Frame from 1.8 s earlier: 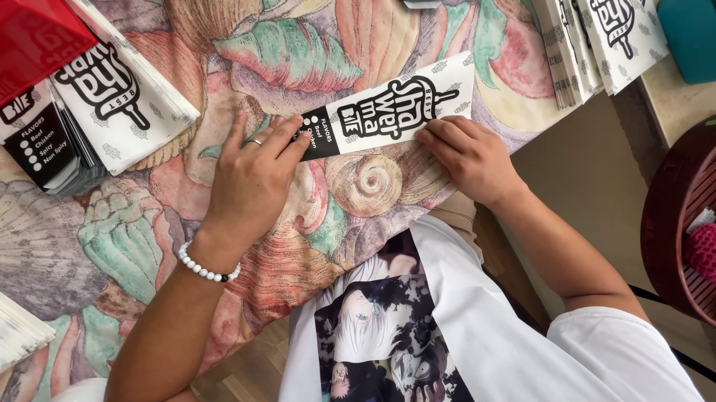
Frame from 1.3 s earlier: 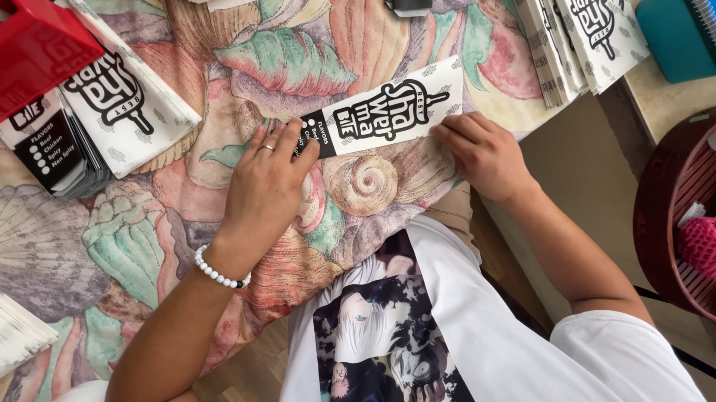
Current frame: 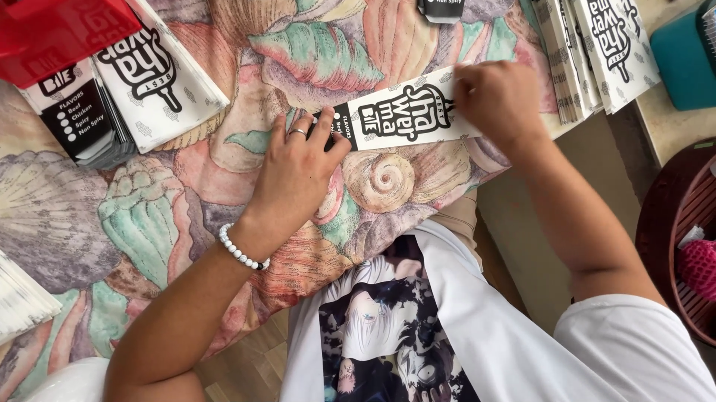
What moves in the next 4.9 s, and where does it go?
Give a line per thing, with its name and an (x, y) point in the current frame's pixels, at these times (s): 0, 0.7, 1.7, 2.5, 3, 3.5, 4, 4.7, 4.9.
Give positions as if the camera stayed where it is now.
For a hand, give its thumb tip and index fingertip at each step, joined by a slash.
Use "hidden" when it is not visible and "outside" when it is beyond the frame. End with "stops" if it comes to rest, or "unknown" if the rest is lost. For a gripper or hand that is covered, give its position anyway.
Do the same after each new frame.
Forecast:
left hand: (317, 154)/(334, 148) (314, 156)/(357, 134) (331, 158)/(363, 146) (337, 149)/(352, 143) (333, 154)/(354, 149) (335, 159)/(387, 140) (335, 164)/(383, 138) (326, 135)/(306, 110) (330, 117)/(318, 111)
right hand: (468, 72)/(457, 95) (467, 144)/(440, 135) (472, 138)/(448, 134) (448, 125)/(435, 118) (447, 82)/(422, 78) (428, 157)/(415, 142) (431, 126)/(407, 108) (448, 92)/(432, 78) (442, 90)/(428, 75)

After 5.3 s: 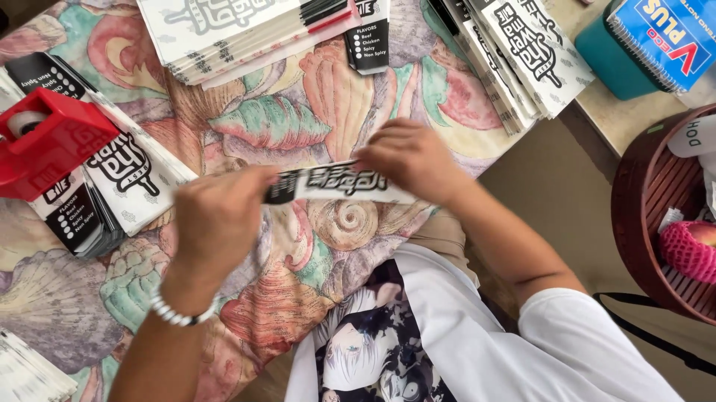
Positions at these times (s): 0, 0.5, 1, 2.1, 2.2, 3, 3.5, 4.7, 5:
folded black-and-white shawarma wrapper: (341, 182) (273, 166) (241, 192) (289, 177) (284, 168) hidden hidden hidden hidden
stack of folded shawarma wrappers: (515, 45) (515, 45) (514, 44) (502, 70) (502, 64) (400, 73) (410, 101) (397, 90) (397, 89)
left hand: (274, 180)/(277, 180) (138, 148)/(135, 159) (105, 168)/(102, 180) (218, 167)/(203, 138) (223, 155)/(158, 113) (408, 101)/(348, 21) (427, 132)/(360, 31) (407, 136)/(355, 66) (400, 136)/(359, 78)
right hand: (352, 169)/(357, 165) (496, 32)/outside (499, 24)/outside (476, 62)/(520, 42) (482, 48)/(510, 33) (445, 101)/(452, 43) (417, 149)/(433, 73) (468, 133)/(408, 92) (430, 142)/(412, 77)

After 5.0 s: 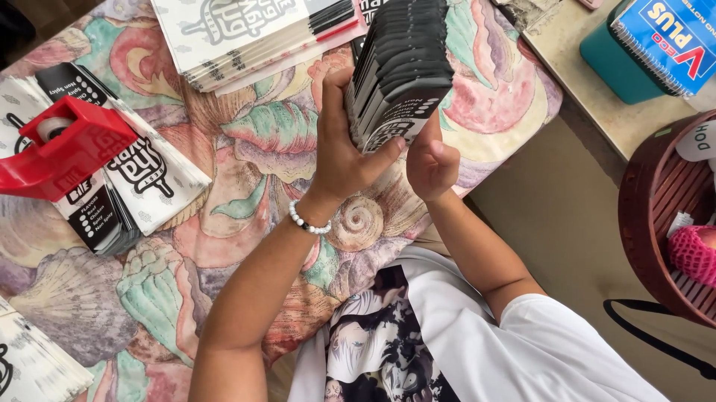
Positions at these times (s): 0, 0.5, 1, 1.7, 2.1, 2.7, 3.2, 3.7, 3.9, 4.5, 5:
stack of folded shawarma wrappers: (397, 87) (396, 81) (413, 134) (403, 131) (406, 133) (404, 136) (406, 133) (407, 131) stops
left hand: (403, 135)/(364, 79) (398, 116)/(371, 98) (239, 107)/(226, 81) (365, 157)/(366, 159) (365, 162)/(369, 165) (355, 151)/(364, 148) (361, 163)/(366, 136) (365, 167)/(364, 109) (370, 171)/(358, 127) (367, 163)/(359, 133) (392, 162)/(376, 105)
right hand: (434, 142)/(416, 79) (406, 125)/(416, 83) (425, 120)/(412, 123) (419, 150)/(414, 140) (432, 154)/(422, 155) (448, 167)/(437, 150) (449, 158)/(410, 94) (477, 158)/(437, 83) (479, 158)/(439, 84) (398, 148)/(384, 117) (385, 156)/(375, 117)

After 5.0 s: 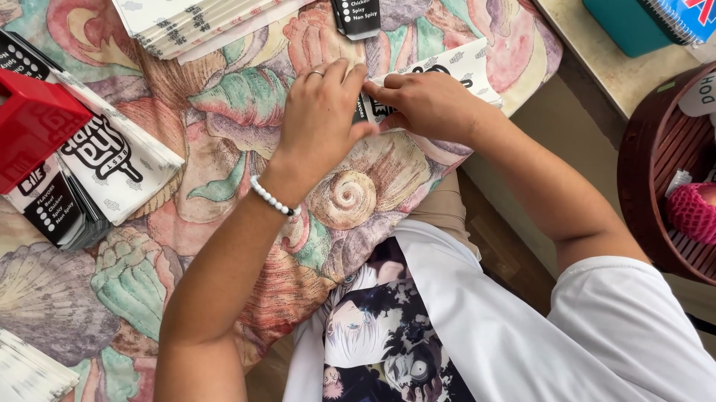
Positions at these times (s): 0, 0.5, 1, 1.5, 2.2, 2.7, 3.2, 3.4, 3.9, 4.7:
stack of folded shawarma wrappers: (403, 97) (398, 96) (398, 93) (396, 93) (403, 96) (410, 100) outside outside (426, 22) outside
left hand: (382, 134)/(362, 70) (344, 124)/(362, 123) (361, 122)/(363, 118) (358, 117)/(364, 116) (369, 141)/(363, 110) (372, 146)/(366, 96) (496, 29)/outside (476, 21)/outside (416, 57)/(413, 34) (199, 27)/(185, 2)
right hand: (375, 128)/(361, 85) (398, 124)/(384, 67) (476, 113)/(469, 44) (417, 133)/(387, 62) (444, 126)/(429, 59) (403, 98)/(381, 56) (488, 6)/outside (452, 30)/outside (435, 48)/(426, 28) outside

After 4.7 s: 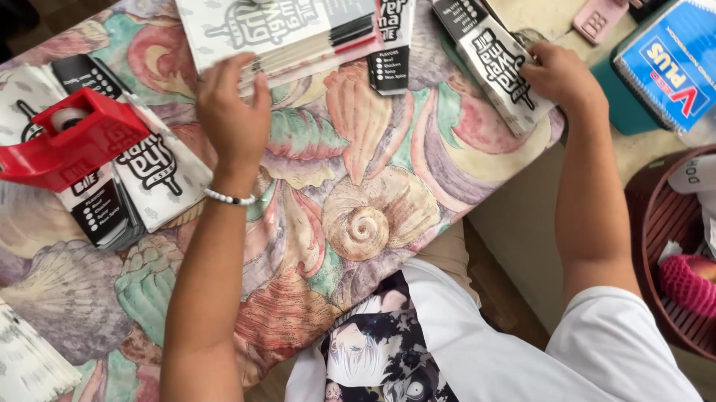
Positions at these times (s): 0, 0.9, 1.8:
flat unfolded shawarma wrapper sheet: (274, 20) (258, 6) (246, 11)
left hand: (259, 76)/(253, 56) (233, 57)/(225, 61) (235, 48)/(187, 20)
right hand: (533, 72)/(531, 77) (273, 57)/(260, 20) (249, 14)/(253, 11)

